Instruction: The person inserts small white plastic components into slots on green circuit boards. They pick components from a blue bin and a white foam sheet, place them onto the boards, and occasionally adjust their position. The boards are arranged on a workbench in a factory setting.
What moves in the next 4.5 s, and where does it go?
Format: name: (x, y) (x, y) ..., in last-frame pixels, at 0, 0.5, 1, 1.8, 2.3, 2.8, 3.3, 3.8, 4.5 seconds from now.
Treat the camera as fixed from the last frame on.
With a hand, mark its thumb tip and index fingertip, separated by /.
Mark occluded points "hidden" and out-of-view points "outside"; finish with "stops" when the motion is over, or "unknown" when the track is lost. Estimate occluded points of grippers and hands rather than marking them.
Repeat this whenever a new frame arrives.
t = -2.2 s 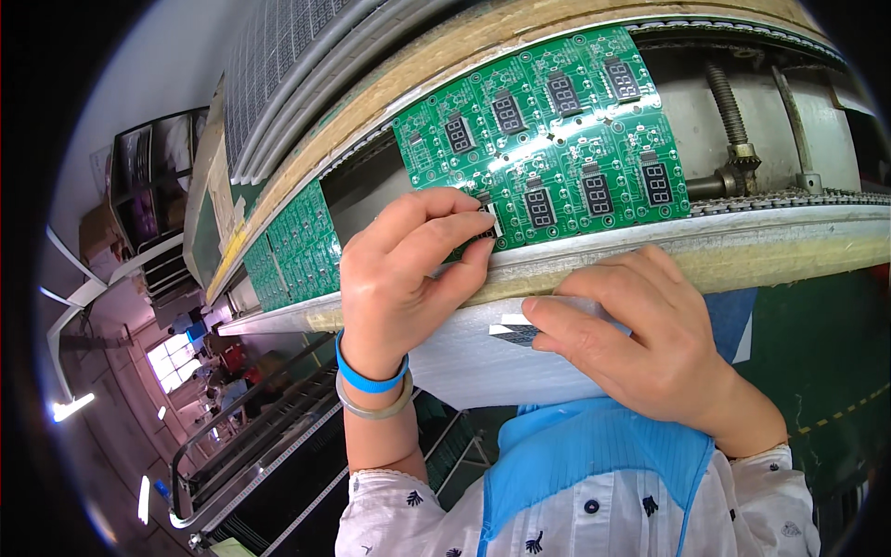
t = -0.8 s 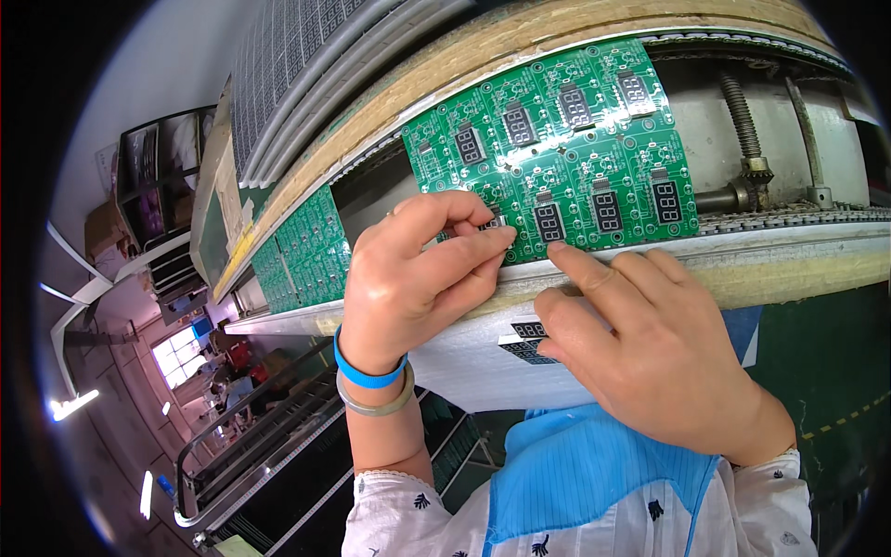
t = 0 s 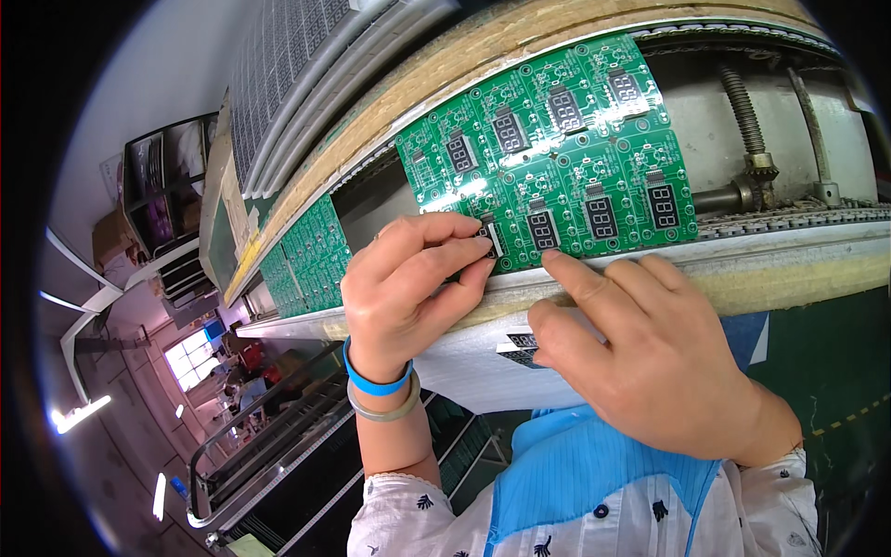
white foam sheet of displays: (508, 370) (508, 369) (508, 371) (475, 386) (445, 366) (450, 365) stops
left hand: (478, 258)/(477, 242) (482, 260)/(481, 245) (485, 266)/(484, 245) (523, 430)/(525, 362) (514, 387)/(486, 356) (519, 369)/(487, 340) stops
right hand: (560, 358)/(559, 316) (557, 358)/(560, 316) (561, 360)/(559, 315) (530, 415)/(510, 366) (550, 252)/(510, 228) (561, 245)/(512, 228) (564, 246)/(509, 230) (555, 245)/(504, 234) (559, 248)/(521, 232)

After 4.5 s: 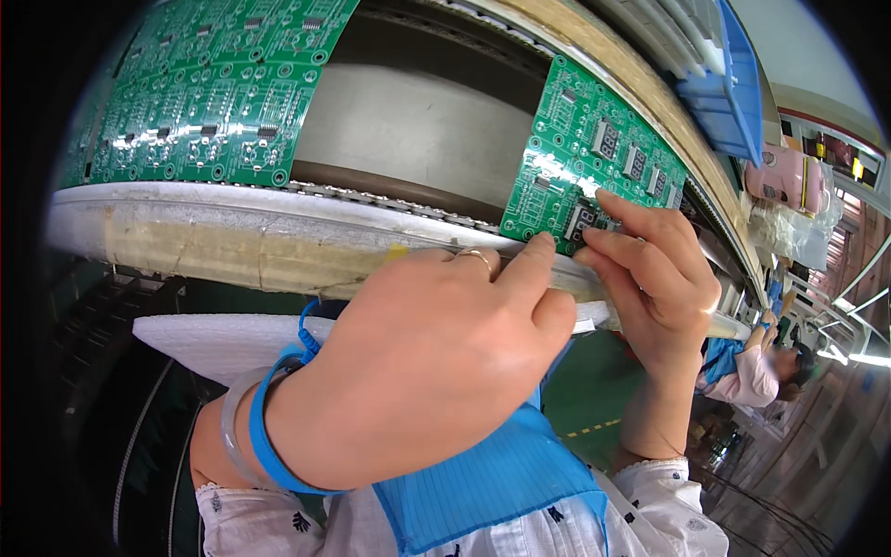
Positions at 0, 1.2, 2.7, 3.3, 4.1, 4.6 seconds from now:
white foam sheet of displays: (376, 362) (435, 422) (380, 345) stops
seven-segment display: hidden (589, 346) (611, 95) (574, 112) (573, 114) (567, 117)
left hand: (517, 357)/(509, 322) (537, 379)/(515, 330) (525, 355)/(523, 310) (511, 363)/(512, 316) unknown
right hand: (589, 255)/(601, 233) (574, 358)/(591, 317) (612, 127)/(620, 87) (584, 147)/(584, 111) (583, 149)/(582, 112) (580, 148)/(582, 120)

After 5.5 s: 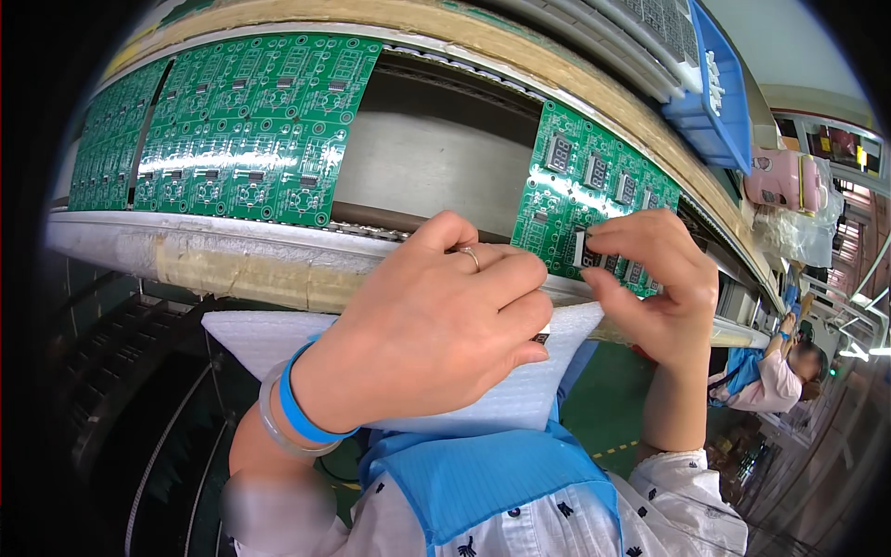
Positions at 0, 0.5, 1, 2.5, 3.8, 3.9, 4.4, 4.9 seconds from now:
white foam sheet of displays: (432, 383) (413, 369) (406, 367) (460, 406) (463, 366) (462, 364) (445, 356) (444, 359)
seven-segment display: (588, 251) (548, 238) (542, 238) stops
seven-segment display: hidden hidden hidden (581, 360) (590, 254) (586, 251) (579, 250) (578, 252)
left hand: (513, 363)/(518, 317) (502, 368)/(503, 328) (502, 367)/(502, 328) (539, 380)/(564, 309) (531, 361)/(549, 338) stops
right hand: (594, 270)/(598, 245) (558, 263)/(562, 235) (558, 270)/(560, 244) (571, 377)/(597, 347) (589, 274)/(596, 251) (591, 273)/(596, 250) (586, 275)/(593, 251) (581, 272)/(590, 250)

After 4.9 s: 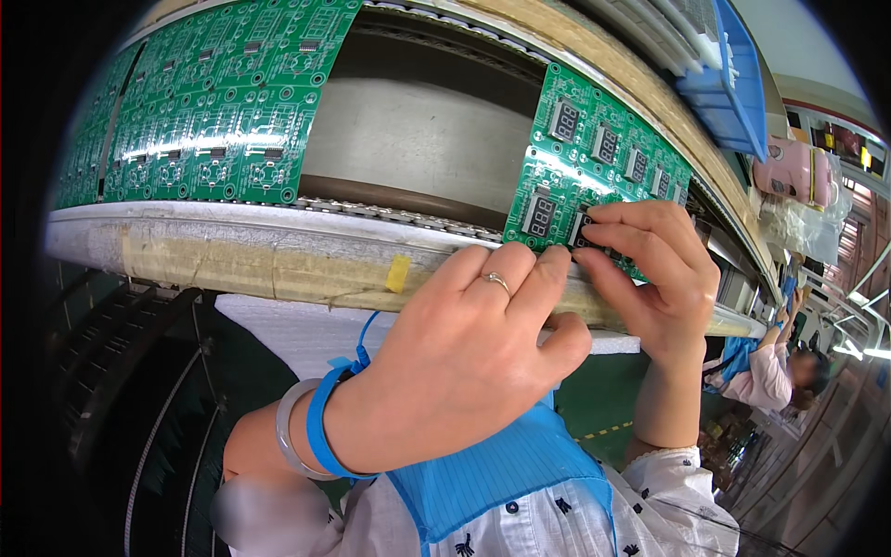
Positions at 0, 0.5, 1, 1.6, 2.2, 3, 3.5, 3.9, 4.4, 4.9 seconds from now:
white foam sheet of displays: (432, 348) (444, 359) (467, 368) (474, 368) (481, 371) (607, 256) hidden outside stops
seven-segment display: (583, 231) (590, 232) (583, 232) (555, 227) stops
left hand: (531, 351)/(542, 326) (530, 369)/(553, 331) (537, 256)/(586, 221) (515, 242)/(556, 224) (518, 242)/(561, 228) outside unknown
right hand: (585, 253)/(596, 229) (586, 392)/(615, 320) (572, 354)/(602, 311) (548, 356)/(584, 323) (551, 358)/(588, 327) (733, 292)/(756, 243) (761, 123)/(757, 107) (711, 68)/(708, 56) (792, 200)/(786, 180) (769, 209)/(766, 182)

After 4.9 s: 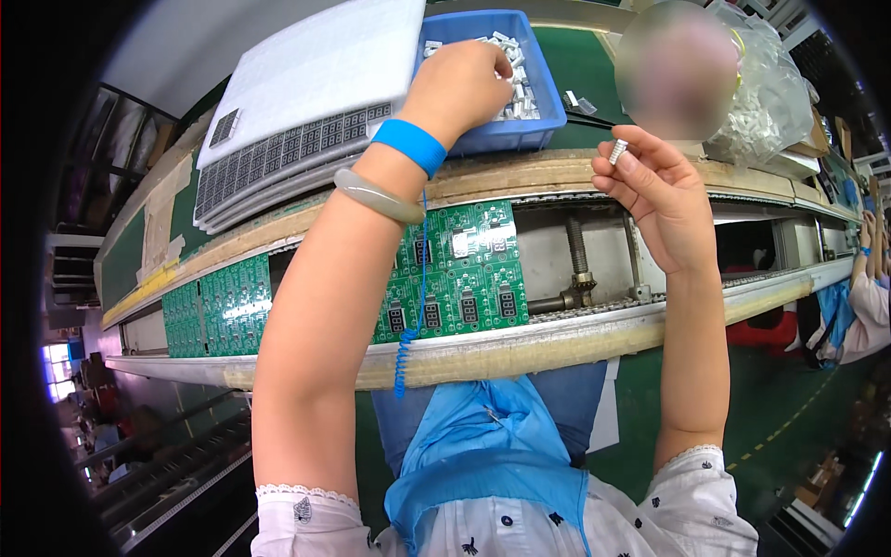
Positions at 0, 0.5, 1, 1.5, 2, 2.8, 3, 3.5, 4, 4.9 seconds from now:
small white plastic connector: (617, 152) (603, 169) (627, 162) (564, 203) (520, 223) (501, 233) (497, 233) (486, 230) (477, 213) (496, 206)
small white plastic connector: hidden hidden hidden (450, 162) (410, 240) (370, 338) (368, 345) (371, 318) (373, 306) (348, 268)
left hand: (502, 82)/(499, 73) (526, 107)/(523, 94) (528, 87)/(522, 72) (436, 179)/(448, 156) (235, 468)/(236, 484) (347, 344)/(362, 324) (349, 357)/(362, 328) (355, 335)/(360, 301) (355, 327)/(356, 286) (334, 281)/(338, 249)
right hand: (625, 155)/(609, 129) (610, 176)/(597, 146) (639, 165)/(623, 144) (573, 213)/(560, 188) (531, 240)/(518, 214) (509, 241)/(472, 204) (506, 240)/(473, 203) (500, 235)/(476, 202) (488, 225)/(478, 200) (508, 216)/(501, 198)

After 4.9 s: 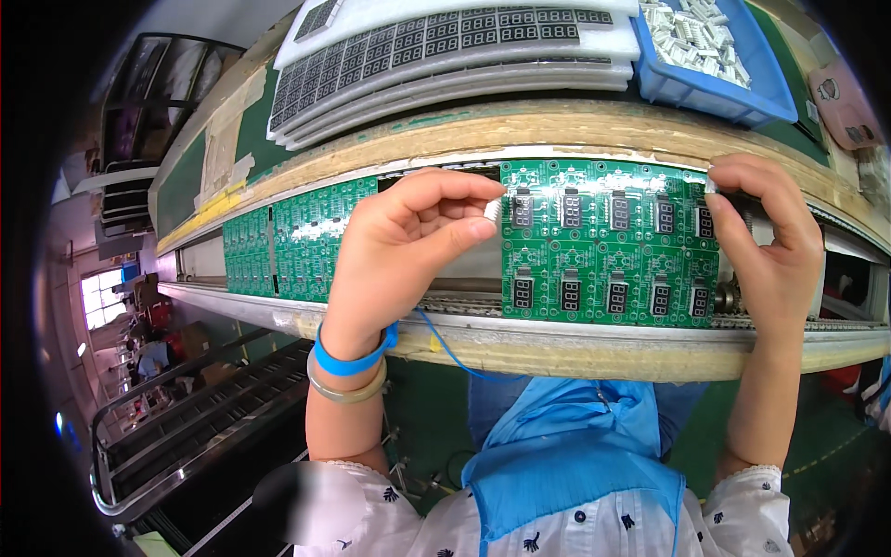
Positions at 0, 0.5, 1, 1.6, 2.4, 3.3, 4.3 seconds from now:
small white plastic connector: (493, 210) (509, 212) (513, 213) (516, 200) (599, 253) (592, 234) (613, 231)
left hand: (481, 228)/(491, 185) (497, 226)/(504, 195) (497, 226)/(507, 197) (495, 213)/(502, 173) (585, 260)/(584, 212) (539, 232)/(545, 189) (605, 242)/(611, 187)
right hand: (721, 199)/(723, 176) (723, 206)/(723, 181) (724, 207)/(724, 179) (705, 219)/(710, 175) (615, 275)/(628, 167) (710, 171)/(715, 105) (637, 261)/(650, 218)

